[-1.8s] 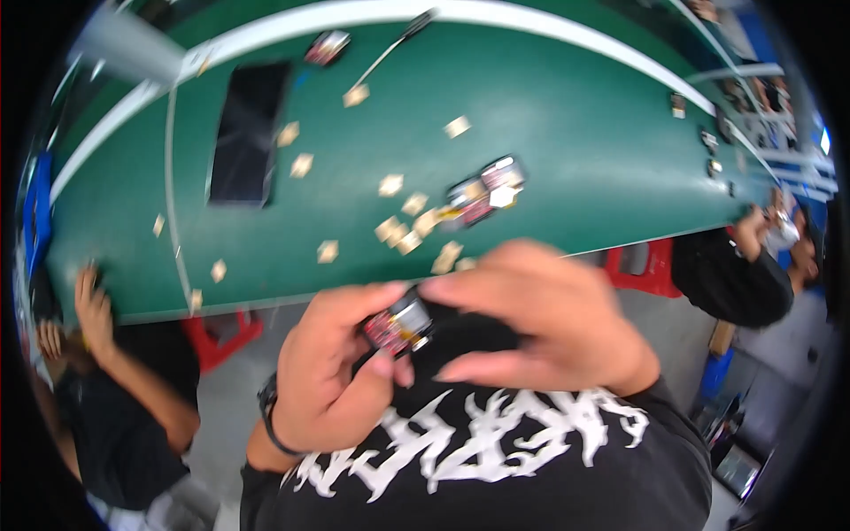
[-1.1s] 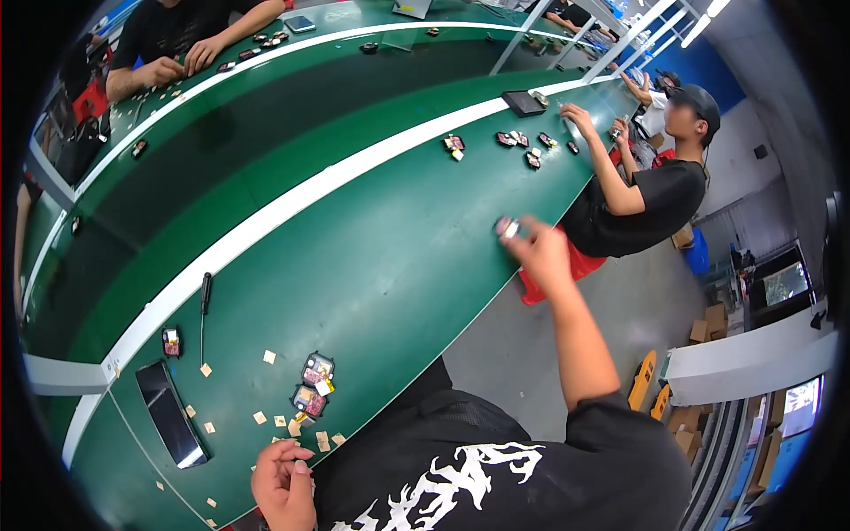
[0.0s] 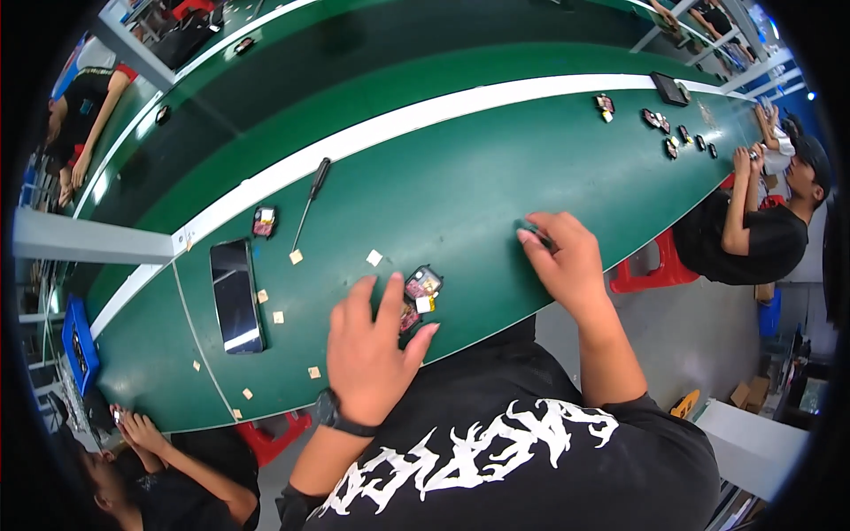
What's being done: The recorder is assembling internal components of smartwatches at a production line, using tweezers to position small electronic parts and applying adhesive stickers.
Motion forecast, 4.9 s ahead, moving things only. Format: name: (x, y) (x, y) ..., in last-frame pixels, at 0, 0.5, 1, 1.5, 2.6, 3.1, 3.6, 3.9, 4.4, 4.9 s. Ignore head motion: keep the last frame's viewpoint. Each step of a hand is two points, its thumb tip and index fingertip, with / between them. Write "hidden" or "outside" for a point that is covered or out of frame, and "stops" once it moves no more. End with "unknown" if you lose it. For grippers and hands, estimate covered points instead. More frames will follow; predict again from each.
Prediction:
open black smartwatch case: (408, 316) (362, 336) (393, 355) (380, 362) (395, 375) (391, 371) (391, 371) (388, 370) (391, 379) (356, 379)
metal tweezers: (538, 236) (443, 298) (429, 324) (413, 352) (428, 373) (447, 347) (433, 363) (432, 360) (435, 341) (448, 314)
left hand: (414, 328)/(387, 283) (380, 341)/(357, 304) (408, 373)/(373, 319) (395, 369)/(389, 328) (413, 374)/(412, 342) (399, 375)/(405, 341) (401, 372)/(394, 338) (403, 374)/(393, 345) (404, 388)/(396, 357) (376, 382)/(374, 347)
right hand: (530, 236)/(535, 219) (441, 312)/(421, 261) (407, 346)/(409, 346) (427, 360)/(429, 350) (406, 376)/(396, 356) (423, 364)/(431, 357) (424, 374)/(423, 361) (419, 368)/(421, 362) (406, 370)/(417, 355) (426, 337)/(421, 322)

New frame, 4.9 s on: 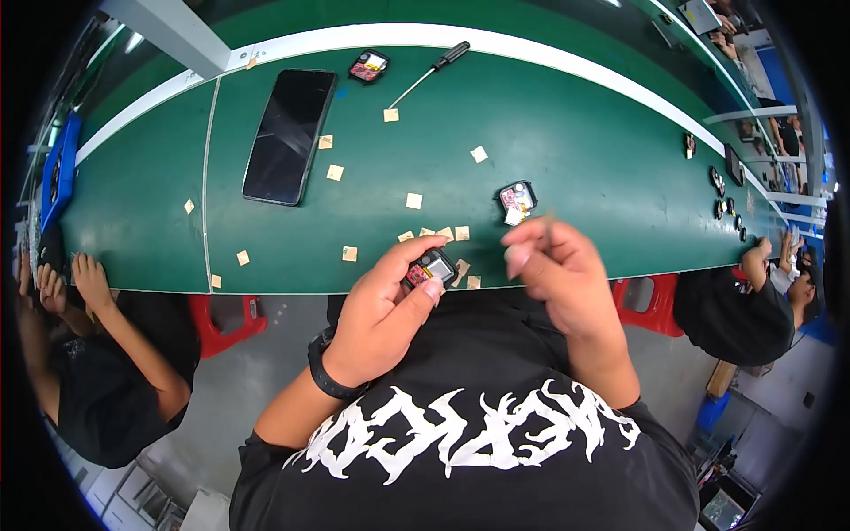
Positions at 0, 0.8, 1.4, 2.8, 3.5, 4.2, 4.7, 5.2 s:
open black smartwatch case: (432, 271) (346, 288) (201, 243) (166, 212) (166, 212) (166, 212) hidden hidden
open black smartwatch case: (515, 199) (519, 204) (513, 221) (451, 258) (443, 263) (455, 271) (452, 268) (458, 271)
metal tweezers: (546, 239) (534, 214) (533, 232) (489, 267) (481, 275) (528, 267) (503, 274) (507, 292)
left hand: (432, 287)/(440, 248) (346, 315)/(362, 235) (207, 256)/(190, 219) (440, 274)/(456, 229) (439, 278)/(454, 234) (444, 280)/(457, 239) (448, 274)/(459, 241) (456, 280)/(473, 250)
right hand: (515, 254)/(508, 238) (508, 220)/(532, 181) (493, 235)/(528, 202) (496, 279)/(503, 266) (479, 288)/(482, 279) (488, 283)/(490, 274) (483, 292)/(494, 290) (480, 287)/(486, 277)

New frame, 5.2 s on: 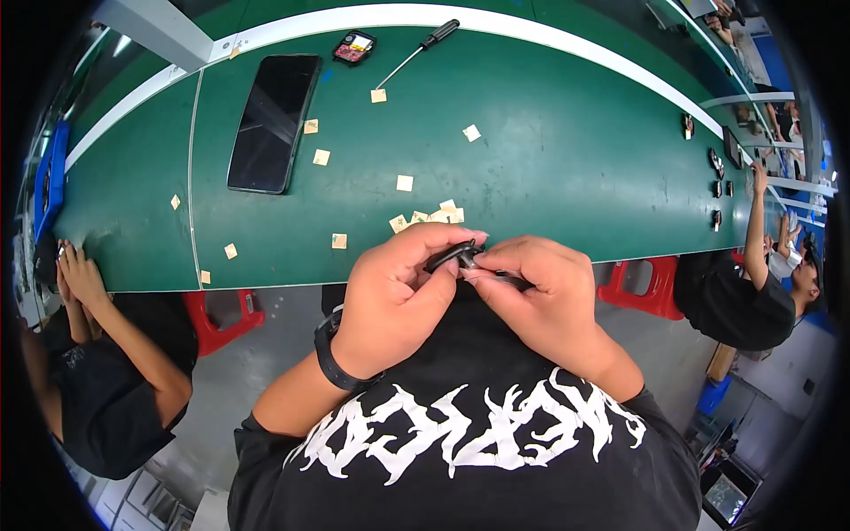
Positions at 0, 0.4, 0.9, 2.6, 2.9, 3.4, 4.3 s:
open black smartwatch case: (453, 255) (452, 253) (434, 259) (135, 206) stops
metal tweezers: (505, 276) (492, 259) (484, 240) hidden hidden hidden hidden
open black smartwatch case: hidden hidden hidden (717, 221) (717, 221) (713, 216) (691, 175)
open black smartwatch case: hidden hidden hidden (714, 190) (714, 190) (714, 190) (696, 153)
open black smartwatch case: hidden hidden hidden (718, 170) (718, 170) (718, 170) (714, 144)
left hand: (452, 264)/(468, 233) (445, 272)/(467, 231) (426, 266)/(449, 227) (298, 103)/(249, 51) (294, 140)/(253, 81) (290, 167)/(228, 140) (277, 171)/(226, 165)
right hand: (476, 271)/(483, 261) (467, 267)/(477, 255) (449, 262)/(461, 236) unknown

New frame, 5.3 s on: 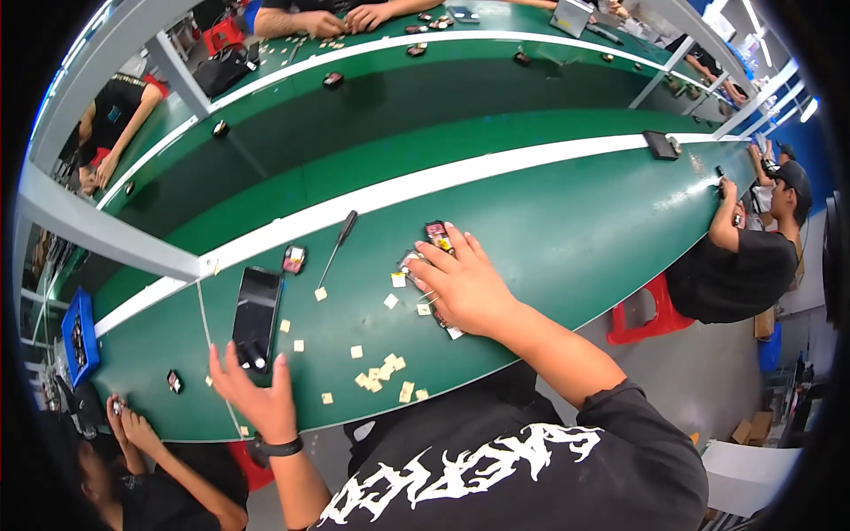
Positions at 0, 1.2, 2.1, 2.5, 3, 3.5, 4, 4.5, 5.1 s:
metal tweezers: hidden hidden (420, 394) (424, 398) (418, 395) (423, 399) (423, 399) (433, 406) (415, 406)
open black smartwatch case: (448, 320) (436, 341) (382, 385) (382, 395) (391, 402) (396, 398) (396, 399) (396, 405) (389, 400)
open black smartwatch case: (440, 236) (399, 261) stops
open black smartwatch case: (413, 263) (380, 287) stops
left hand: (277, 363)/(233, 346) (405, 362)/(407, 334) (384, 401)/(373, 376) (383, 405)/(372, 390) (384, 406)/(378, 394) (391, 412)/(386, 397) (385, 411)/(381, 396) (386, 418)/(380, 411) (382, 409)/(375, 396)
right hand: (426, 283)/(415, 261) (442, 367)/(431, 353) (436, 397)/(445, 385) (429, 405)/(437, 393) (423, 402)/(429, 398) (427, 404)/(435, 402) (423, 409)/(432, 406) (417, 414)/(431, 412) (419, 415)/(429, 410)

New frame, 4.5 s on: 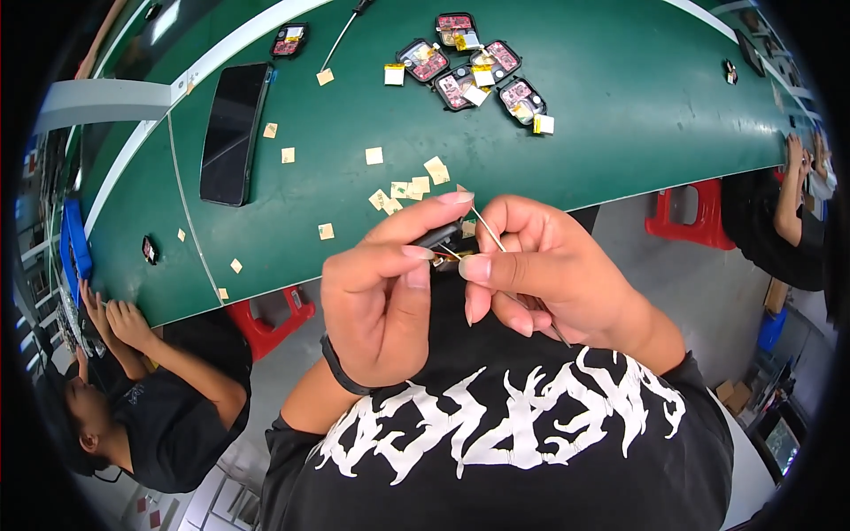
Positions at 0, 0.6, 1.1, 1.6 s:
metal tweezers: (502, 250) (464, 248) (537, 222) (494, 263)
open black smartwatch case: (440, 240) (427, 232) (425, 223) (432, 224)
left hand: (419, 264)/(413, 250) (413, 248)/(404, 222) (405, 233)/(407, 175) (433, 238)/(434, 197)
right hand: (474, 261)/(494, 259) (469, 264)/(486, 256) (459, 274)/(479, 221) (473, 264)/(461, 239)

